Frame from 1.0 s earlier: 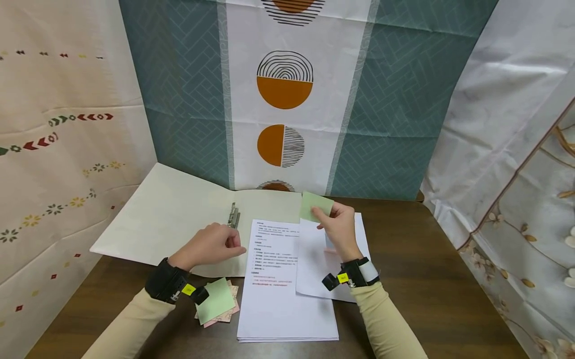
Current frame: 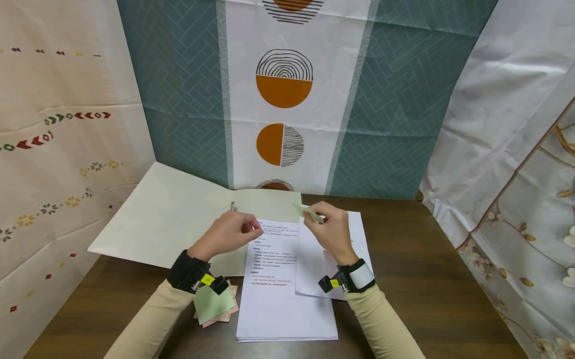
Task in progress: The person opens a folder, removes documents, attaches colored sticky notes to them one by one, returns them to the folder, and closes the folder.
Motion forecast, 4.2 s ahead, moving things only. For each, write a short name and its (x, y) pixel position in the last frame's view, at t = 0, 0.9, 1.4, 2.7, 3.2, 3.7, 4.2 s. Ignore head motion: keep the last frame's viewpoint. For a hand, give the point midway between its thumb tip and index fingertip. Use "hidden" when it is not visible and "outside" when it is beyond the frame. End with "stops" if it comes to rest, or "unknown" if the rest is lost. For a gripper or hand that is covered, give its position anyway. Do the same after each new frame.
green sticky note: (306, 211) (289, 223) (283, 231) (280, 241) (281, 250) (276, 269) (278, 280)
left hand: (257, 233) (262, 222) (267, 228) (265, 230) (265, 240) (260, 257) (262, 270)
right hand: (302, 213) (294, 224) (284, 231) (291, 227) (291, 238) (287, 257) (288, 271)

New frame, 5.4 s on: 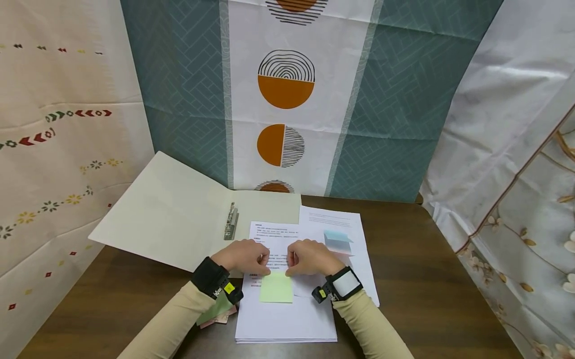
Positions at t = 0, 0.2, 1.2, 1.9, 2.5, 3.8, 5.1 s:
right hand: (286, 272) (279, 271) (283, 271) (288, 272) (295, 277) (298, 273) (315, 220)

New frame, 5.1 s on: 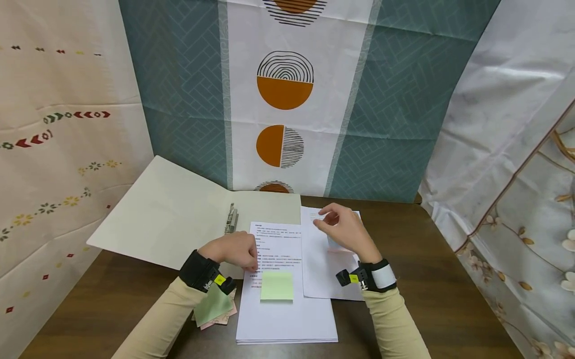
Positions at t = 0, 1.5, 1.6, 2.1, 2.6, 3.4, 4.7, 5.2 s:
white sheet with blue and pink notes: (334, 253) (337, 252) (338, 252) (338, 251) (338, 250) (334, 252) (333, 230) (316, 238)
left hand: (250, 270) (250, 269) (250, 269) (250, 269) (250, 269) (251, 269) (253, 264) (247, 251)
right hand: (315, 220) (352, 232) (352, 233) (354, 239) (357, 238) (363, 235) (366, 216) (347, 222)

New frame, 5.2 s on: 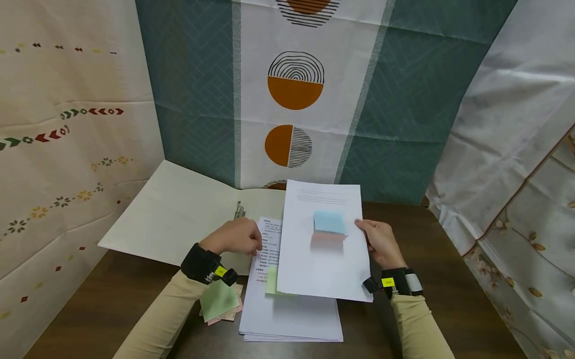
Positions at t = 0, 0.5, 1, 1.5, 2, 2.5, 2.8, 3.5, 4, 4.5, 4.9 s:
white sheet with blue and pink notes: (323, 238) (305, 258) (296, 265) (292, 276) (292, 278) (292, 278) (292, 278) (290, 280) (289, 282) (294, 277) (301, 263)
stack of printed documents: (290, 309) (290, 309) (290, 309) (290, 309) (290, 309) (290, 309) (290, 309) (293, 280) (294, 282) (295, 278) (301, 264)
right hand: (354, 223) (333, 236) (323, 243) (321, 258) (322, 262) (329, 248) (333, 243) (325, 244) (308, 255) (314, 253) (324, 241)

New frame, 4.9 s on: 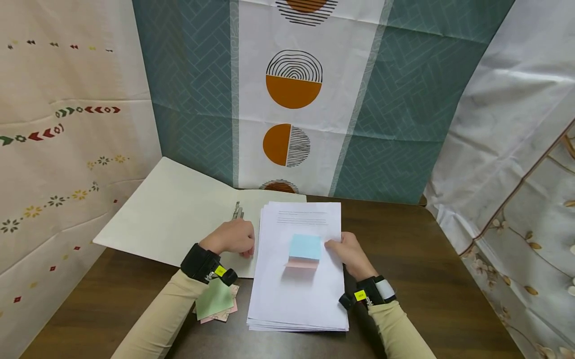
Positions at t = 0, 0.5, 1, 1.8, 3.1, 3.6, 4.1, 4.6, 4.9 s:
white sheet with blue and pink notes: (299, 262) (317, 238) (330, 223) (334, 222) (336, 221) (336, 221) (334, 227) (330, 238) (328, 243)
stack of printed documents: (298, 266) (316, 241) (329, 226) (335, 225) (336, 223) (336, 223) (334, 228) (330, 239) (327, 245)
cream folder with metal clip: (215, 220) (215, 220) (215, 220) (215, 220) (224, 226) (239, 230) (249, 233) (257, 239) (259, 243)
left hand: (248, 249) (248, 249) (248, 249) (236, 230) (230, 239) (245, 242) (256, 247) (263, 254) (264, 258)
right hand: (322, 241) (346, 224) (359, 218) (364, 216) (366, 216) (366, 216) (364, 218) (359, 224) (357, 227)

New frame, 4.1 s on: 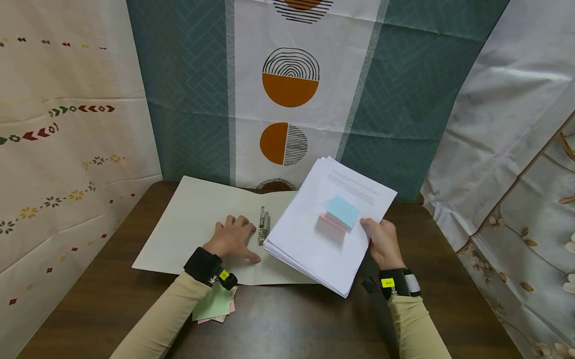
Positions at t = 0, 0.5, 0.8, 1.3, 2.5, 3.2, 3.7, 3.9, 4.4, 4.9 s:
white sheet with blue and pink notes: (332, 225) (327, 236) (326, 241) (322, 246) (312, 253) stops
stack of printed documents: (330, 228) (325, 239) (324, 244) (320, 249) (310, 256) stops
cream folder with metal clip: (247, 232) (255, 238) (256, 242) stops
left hand: (254, 245) (260, 252) (261, 256) stops
right hand: (361, 216) (356, 222) (354, 226) (346, 229) (350, 229) (355, 218) (347, 213) (346, 213) (347, 214) (325, 227)

